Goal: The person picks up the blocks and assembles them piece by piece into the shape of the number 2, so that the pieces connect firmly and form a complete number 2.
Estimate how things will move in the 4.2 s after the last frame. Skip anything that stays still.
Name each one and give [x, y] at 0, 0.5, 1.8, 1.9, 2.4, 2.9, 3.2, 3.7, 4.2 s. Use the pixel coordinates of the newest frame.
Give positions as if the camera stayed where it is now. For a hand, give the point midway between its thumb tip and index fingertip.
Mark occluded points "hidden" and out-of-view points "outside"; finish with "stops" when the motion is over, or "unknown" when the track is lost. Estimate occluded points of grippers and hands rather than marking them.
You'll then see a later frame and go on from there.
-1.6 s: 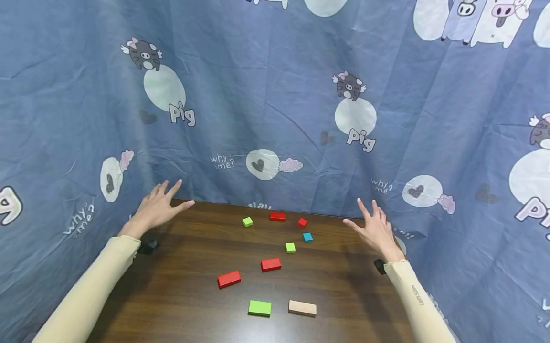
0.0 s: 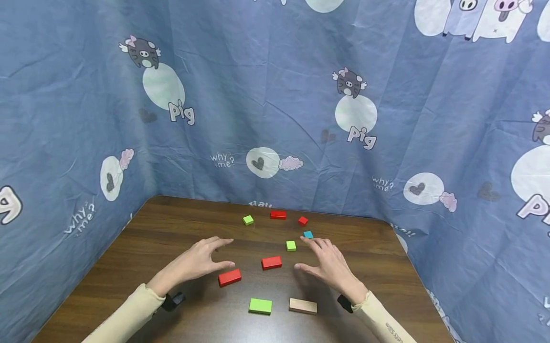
left hand: [226, 252] [237, 286] [248, 305] [247, 304] [248, 298] [249, 295] [248, 297] stops
right hand: [290, 251] [272, 282] [262, 305] [262, 304] [263, 297] [264, 295] [262, 297] stops

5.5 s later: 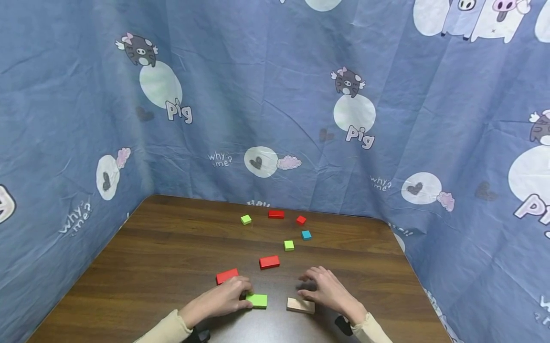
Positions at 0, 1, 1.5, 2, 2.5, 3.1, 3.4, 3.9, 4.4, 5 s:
plain wooden block: [301, 305] [301, 302] [302, 302] [296, 302] [288, 302] [280, 302] [280, 301] [276, 301] hidden hidden
right hand: [291, 285] [294, 301] [295, 299] [288, 301] [281, 301] [273, 300] [271, 301] [266, 300] [259, 299] [255, 299]

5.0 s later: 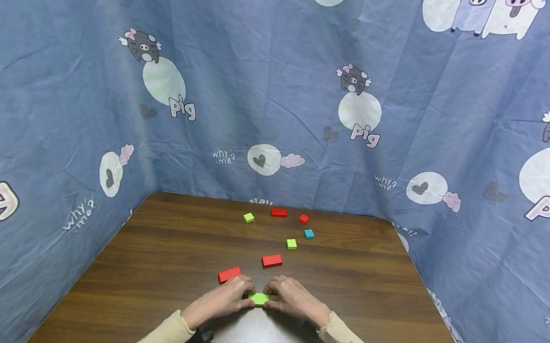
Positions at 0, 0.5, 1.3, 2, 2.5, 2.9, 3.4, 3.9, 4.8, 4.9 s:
long red block: [229, 274] [229, 274] [229, 274] [232, 276] [232, 276] [232, 275] [234, 275] [240, 275] [250, 278] [251, 279]
left hand: [248, 299] [247, 299] [236, 272] [225, 273] [224, 273] [224, 274] [226, 273] [233, 273] [243, 276] [243, 277]

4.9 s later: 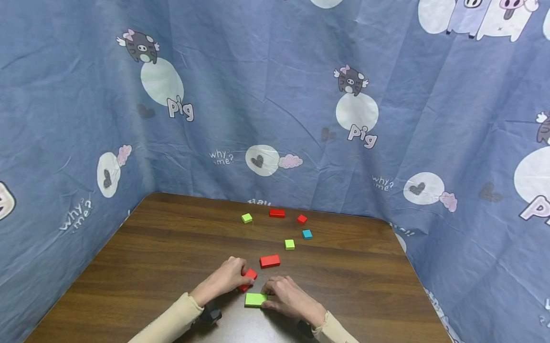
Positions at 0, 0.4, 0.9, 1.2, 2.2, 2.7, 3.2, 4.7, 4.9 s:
right hand: [254, 299] [255, 299] [255, 299] [255, 299] [263, 284] [271, 267] [267, 257] [262, 257] [261, 258]

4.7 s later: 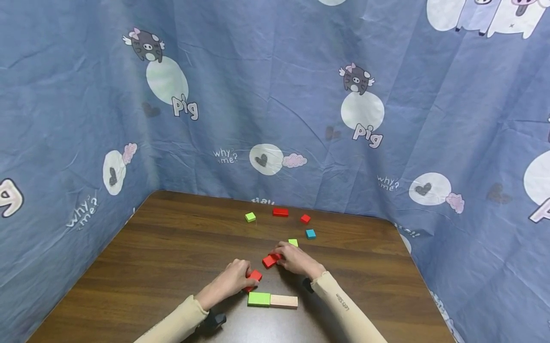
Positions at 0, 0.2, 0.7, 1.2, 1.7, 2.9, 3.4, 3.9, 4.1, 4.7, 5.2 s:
right hand: [265, 257] [264, 257] [260, 260] [258, 262] [257, 263] [280, 245] [287, 242] [286, 241] [286, 241] [284, 244] [278, 249]

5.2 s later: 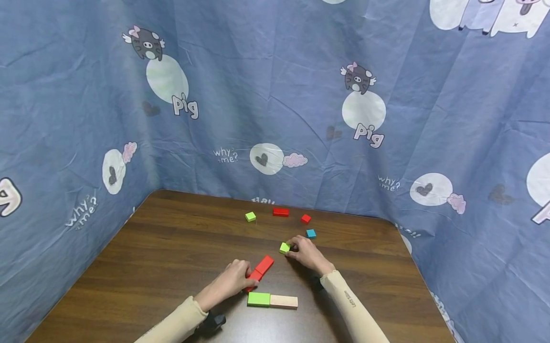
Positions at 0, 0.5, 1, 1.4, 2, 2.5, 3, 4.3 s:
small green square block: [284, 248] [279, 251] [276, 252] stops
right hand: [278, 249] [273, 251] [270, 252] [269, 252] [267, 253] [267, 253] [267, 253] [282, 251]

